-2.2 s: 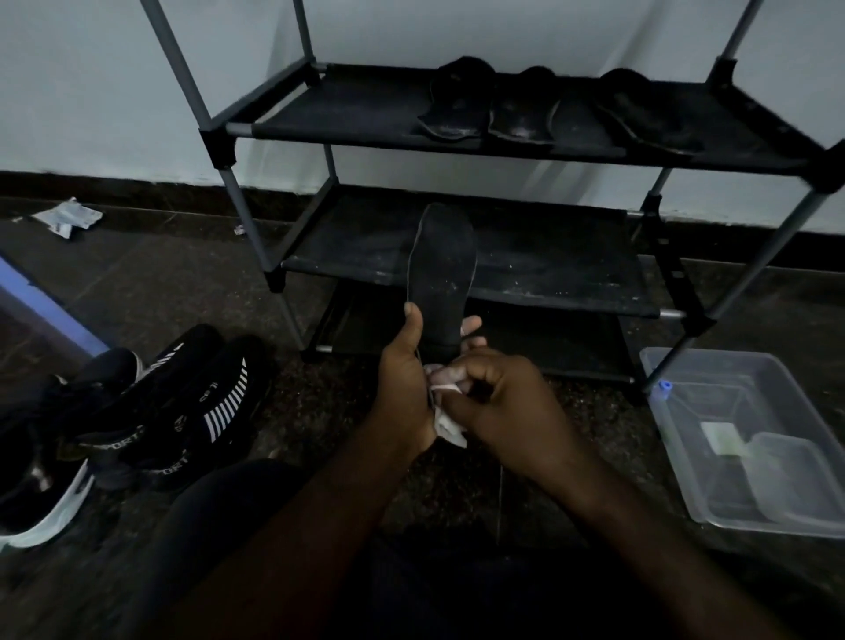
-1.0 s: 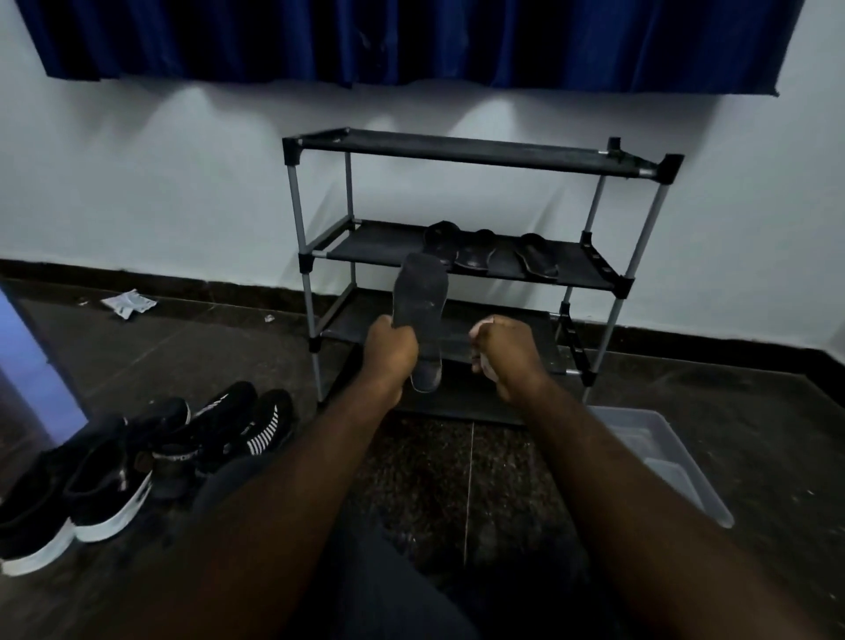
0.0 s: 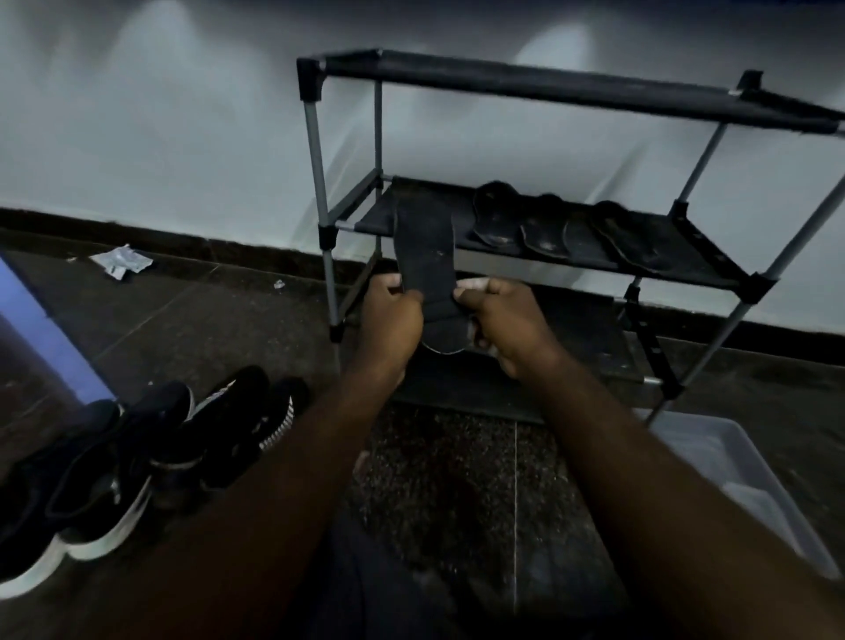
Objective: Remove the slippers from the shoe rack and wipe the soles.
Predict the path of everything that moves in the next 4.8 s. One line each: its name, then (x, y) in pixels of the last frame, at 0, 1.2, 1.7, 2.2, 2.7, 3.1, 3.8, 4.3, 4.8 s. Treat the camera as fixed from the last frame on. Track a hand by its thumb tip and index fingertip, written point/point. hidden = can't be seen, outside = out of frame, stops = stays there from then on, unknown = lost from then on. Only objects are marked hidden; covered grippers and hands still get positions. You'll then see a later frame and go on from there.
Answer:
black insole with a blunt toe: (429, 271) (451, 482) stops
black insole with white scuffs: (496, 215) (496, 215) (496, 215) (496, 208) (508, 240) (506, 334) (495, 476) (497, 477) (487, 482)
crumpled white wipe: (475, 330) (487, 363) (507, 237) (518, 237) (541, 296) (554, 409) hidden hidden hidden
left hand: (413, 289)/(409, 279) (432, 352)/(436, 366) (474, 213)/(468, 229) (480, 238)/(475, 239) (481, 303)/(483, 299) (494, 425)/(493, 419) (481, 536)/(485, 537) (493, 537)/(496, 532) (494, 539)/(475, 525)
right hand: (458, 290)/(451, 295) (470, 362)/(473, 383) (509, 233)/(506, 242) (513, 235)/(505, 246) (521, 295)/(523, 313) (540, 419)/(538, 422) (527, 528)/(527, 539) (517, 527)/(519, 528) (497, 533)/(510, 541)

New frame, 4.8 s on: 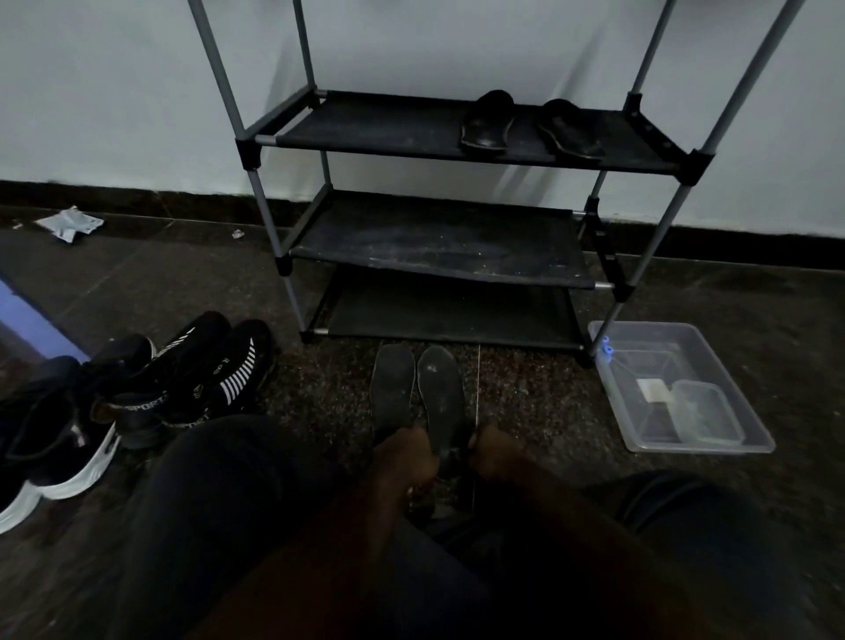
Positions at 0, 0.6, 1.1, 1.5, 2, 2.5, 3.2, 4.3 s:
black insole with a heel mark: (487, 121) (487, 121) (490, 133) (532, 240) (511, 407) (494, 405) (507, 412) (507, 412)
glossy black insole: (569, 129) (569, 129) (569, 129) (569, 129) (569, 129) (569, 129) (569, 129) (593, 196)
crumpled white wipe: hidden hidden hidden (571, 318) hidden hidden (606, 225) (640, 260)
left hand: (450, 450)/(435, 442) (481, 121)/(480, 161) (490, 172)/(500, 188) (520, 327)/(520, 335) (498, 462)/(502, 462) (492, 471)/(488, 476) (554, 249)/(553, 270) (584, 268)/(578, 249)
right hand: (454, 445)/(470, 453) (518, 136)/(514, 164) (526, 176)/(522, 180) (554, 328)/(553, 334) (535, 435)/(537, 448) (521, 448)/(517, 451) (588, 221)/(588, 248) (624, 268)/(620, 254)

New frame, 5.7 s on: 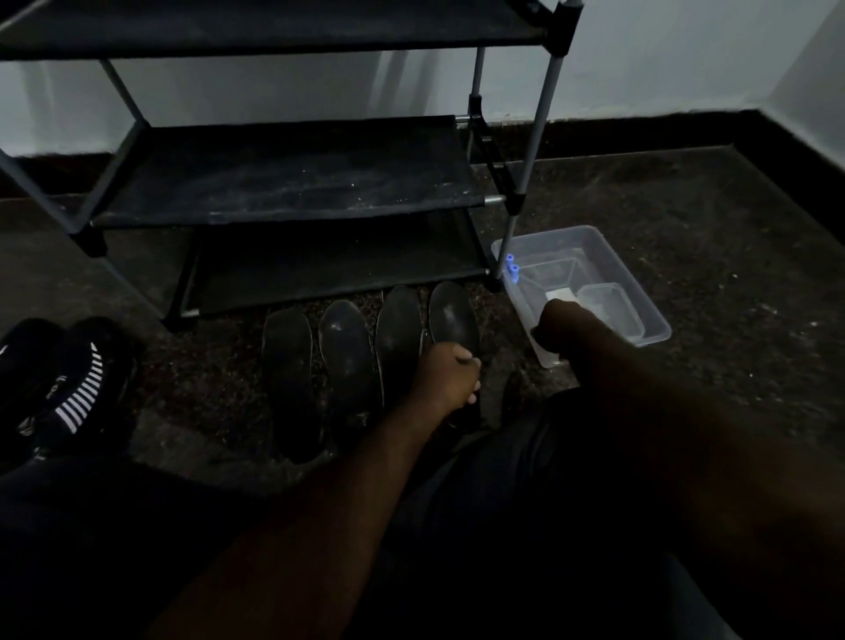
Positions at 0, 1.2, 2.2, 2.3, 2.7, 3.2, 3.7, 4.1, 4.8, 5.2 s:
black insole with a blunt toe: (292, 383) (292, 383) (292, 383) (292, 383) (292, 383) (292, 383) (292, 383) (288, 380) (261, 318) (276, 292)
crumpled white wipe: hidden hidden hidden hidden hidden hidden (424, 346) (401, 344) (342, 331) (323, 356)
small bottle with a blue cap: (511, 268) (516, 283) (525, 285) (510, 276) (516, 320) (527, 397) stops
left hand: (474, 357)/(476, 358) (462, 340)/(469, 347) (423, 347)/(430, 353) (423, 347)/(430, 354) (386, 371)/(390, 380) (343, 369)/(340, 380) (306, 358)/(304, 365) (304, 401)/(286, 399) (285, 312)/(309, 312) (241, 293)/(330, 309)
right hand: (537, 344)/(552, 324) (520, 294)/(518, 278) (522, 286)/(536, 283) (510, 272)/(521, 270) unknown

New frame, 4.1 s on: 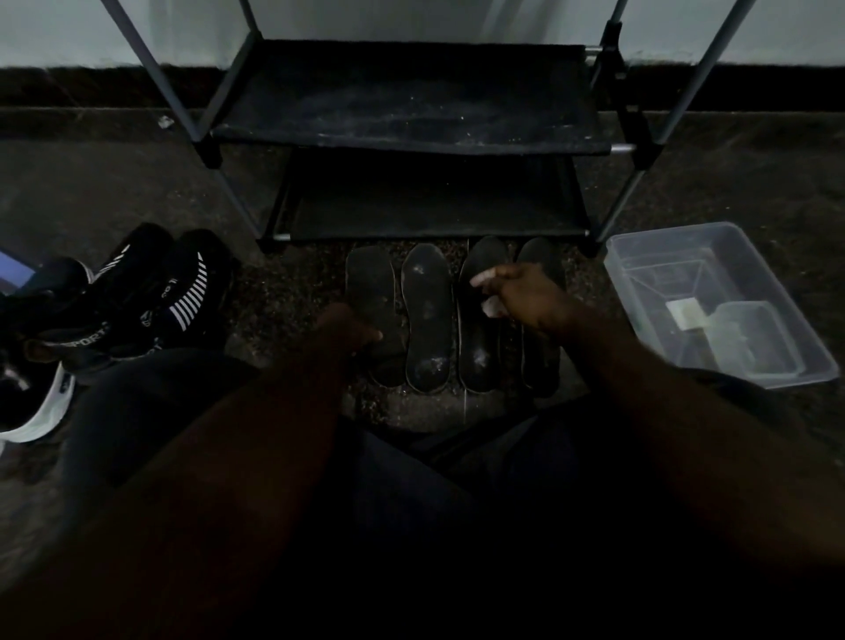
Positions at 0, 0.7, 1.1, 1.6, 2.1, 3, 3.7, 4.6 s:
black insole with a blunt toe: (376, 314) (379, 245) (399, 219) (392, 203) (385, 213) (394, 252) (398, 259) (401, 267)
crumpled white wipe: (490, 296) (449, 270) (427, 293) (422, 312) (417, 315) (416, 308) (419, 309) (431, 301)
left hand: (384, 337)/(366, 333) (393, 244)/(411, 248) (355, 218)/(433, 248) (347, 215)/(421, 227) (350, 220)/(430, 237) (353, 222)/(440, 245) (357, 227)/(442, 247) (378, 217)/(453, 250)
right hand: (488, 292)/(472, 285) (440, 279)/(438, 252) (416, 292)/(417, 287) (404, 314)/(400, 309) (400, 314)/(398, 315) (408, 308)/(399, 290) (412, 308)/(399, 307) (416, 304)/(410, 284)

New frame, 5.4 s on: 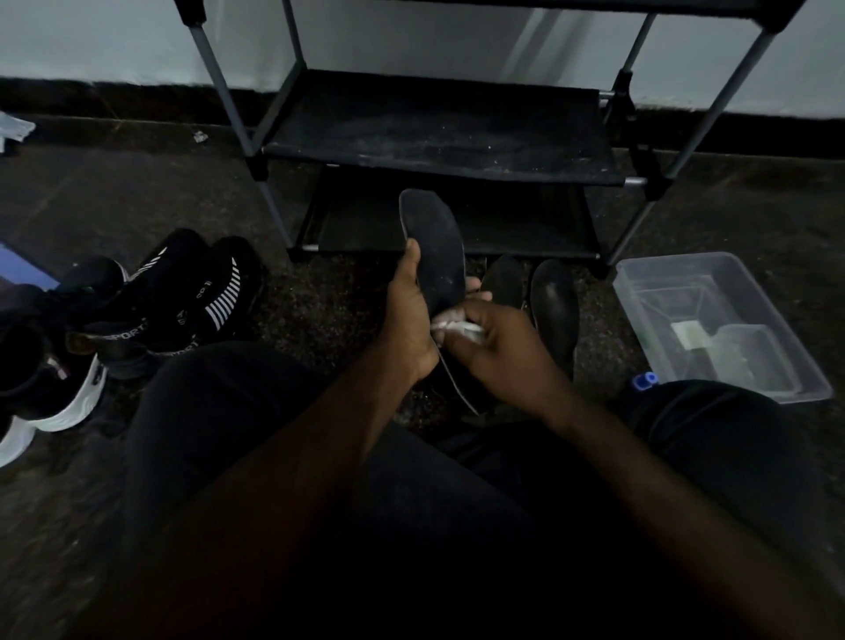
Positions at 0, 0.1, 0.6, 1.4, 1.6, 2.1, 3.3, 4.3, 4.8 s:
black insole with a blunt toe: (442, 290) (445, 288) (435, 278) (445, 277) (451, 287) (414, 256) (428, 215) (464, 230) (461, 250)
crumpled white wipe: (457, 327) (477, 310) (475, 319) (501, 309) (457, 309) (498, 326) (489, 321) (468, 294) (472, 284)
left hand: (422, 244)/(477, 277) (422, 237)/(480, 269) (411, 232)/(462, 252) (420, 227)/(473, 247) (422, 233)/(495, 268) (358, 207)/(439, 212) (419, 227)/(476, 257) (422, 225)/(490, 241) (426, 233)/(498, 252)
right hand: (445, 333)/(434, 330) (468, 311)/(458, 305) (455, 320)/(452, 317) (500, 284)/(494, 268) (466, 313)/(451, 303) (490, 312)/(485, 309) (474, 314)/(469, 306) (476, 299)/(467, 270) (472, 283)/(468, 271)

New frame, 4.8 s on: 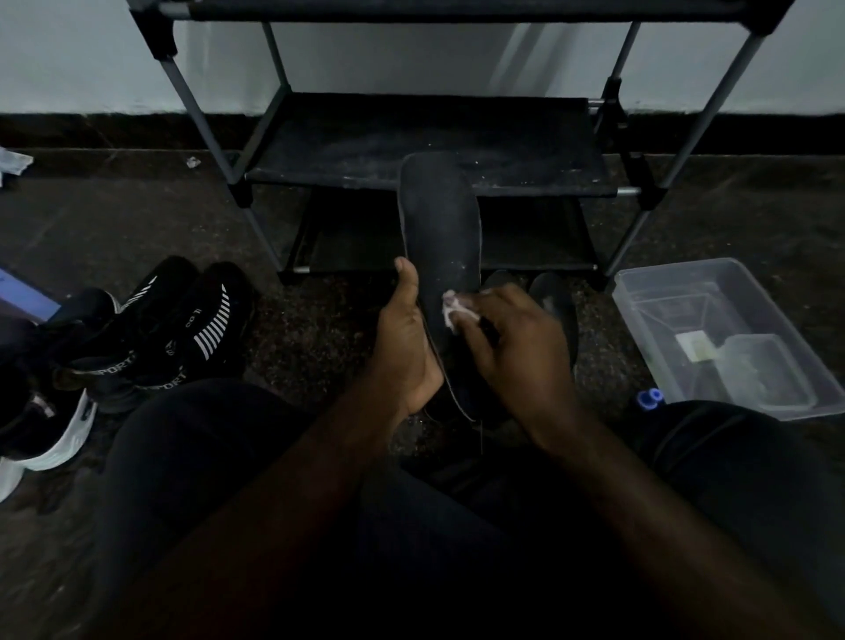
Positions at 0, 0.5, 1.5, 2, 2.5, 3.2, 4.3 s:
black insole with a blunt toe: (444, 274) (455, 276) (431, 290) (440, 295) (448, 304) (446, 299) (453, 301)
crumpled white wipe: (456, 310) (463, 306) (431, 331) (443, 312) (466, 300) (455, 322) (456, 324)
left hand: (406, 260)/(483, 275) (408, 267)/(478, 278) (392, 247)/(462, 274) (394, 257)/(463, 267) (402, 264)/(466, 272) (402, 266)/(469, 279) (410, 270)/(479, 287)
right hand: (455, 309)/(452, 296) (463, 301)/(465, 305) (435, 336)/(425, 319) (447, 317)/(443, 306) (472, 305)/(463, 292) (456, 323)/(447, 307) (453, 320)/(448, 312)

